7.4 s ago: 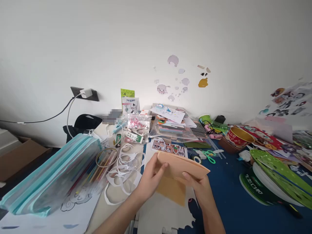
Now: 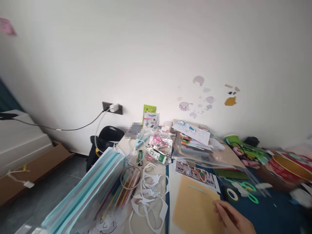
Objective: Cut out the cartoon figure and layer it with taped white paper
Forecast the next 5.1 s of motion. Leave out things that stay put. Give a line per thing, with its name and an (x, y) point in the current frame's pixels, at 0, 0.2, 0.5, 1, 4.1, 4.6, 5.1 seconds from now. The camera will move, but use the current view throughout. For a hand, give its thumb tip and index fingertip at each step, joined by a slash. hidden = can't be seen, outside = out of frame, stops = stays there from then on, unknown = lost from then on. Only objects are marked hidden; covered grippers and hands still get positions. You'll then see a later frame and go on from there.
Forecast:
green plastic packet: (150, 110) (150, 110) (150, 110) (150, 110) outside outside outside
small mint green stick: (197, 190) (197, 190) (193, 184) (193, 174) (255, 201) (232, 233) outside
right hand: (213, 202)/(210, 206) (210, 196)/(203, 196) (203, 188)/(197, 190) (193, 183)/(190, 187) (254, 204)/(242, 208) outside outside

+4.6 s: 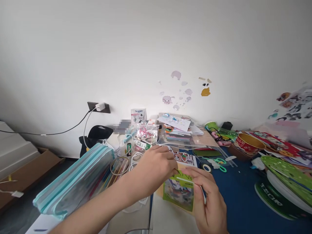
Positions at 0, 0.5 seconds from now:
small mint green stick: (185, 181) (185, 191)
right hand: (196, 184)/(189, 179) (197, 192)/(189, 192)

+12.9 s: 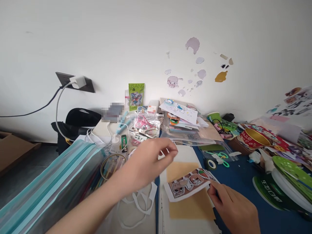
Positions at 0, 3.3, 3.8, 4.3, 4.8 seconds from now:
tan paper sheet: (190, 195) (234, 135) (220, 133) (218, 135) (216, 134)
white paper sheet with torn edge: (188, 222) (233, 141) (220, 139) (219, 141) (215, 141)
printed cartoon figure strip: (190, 184) (171, 155) (173, 155) (183, 165) (198, 185)
left hand: (176, 153)/(178, 159) (175, 133)/(175, 134) (177, 135)/(175, 138) (186, 147)/(188, 147) (197, 178)/(191, 175)
right hand: (211, 184)/(210, 185) (250, 135)/(249, 132) (231, 131)/(230, 133) (230, 136)/(232, 133) (228, 144)/(228, 141)

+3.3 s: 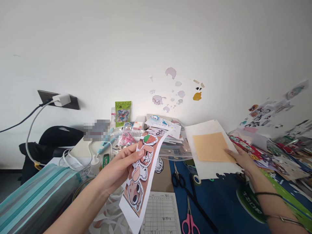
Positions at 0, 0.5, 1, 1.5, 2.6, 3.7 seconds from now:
tan paper sheet: (213, 148) (201, 146) (201, 148) (198, 148) stops
white paper sheet with torn edge: (212, 153) (202, 152) (202, 154) (197, 154) stops
printed cartoon figure strip: (142, 174) (144, 174) (150, 183) (167, 203) (172, 186) (164, 182)
left hand: (148, 152)/(151, 152) (150, 154)/(151, 156) (159, 165)/(163, 164) (175, 196)/(171, 194) (158, 179)/(159, 170) (140, 161)/(144, 160)
right hand: (225, 146)/(225, 144) (211, 144)/(211, 145) (211, 148)/(213, 145) (210, 157)/(209, 154) (184, 185)/(184, 184) (160, 168)/(162, 166)

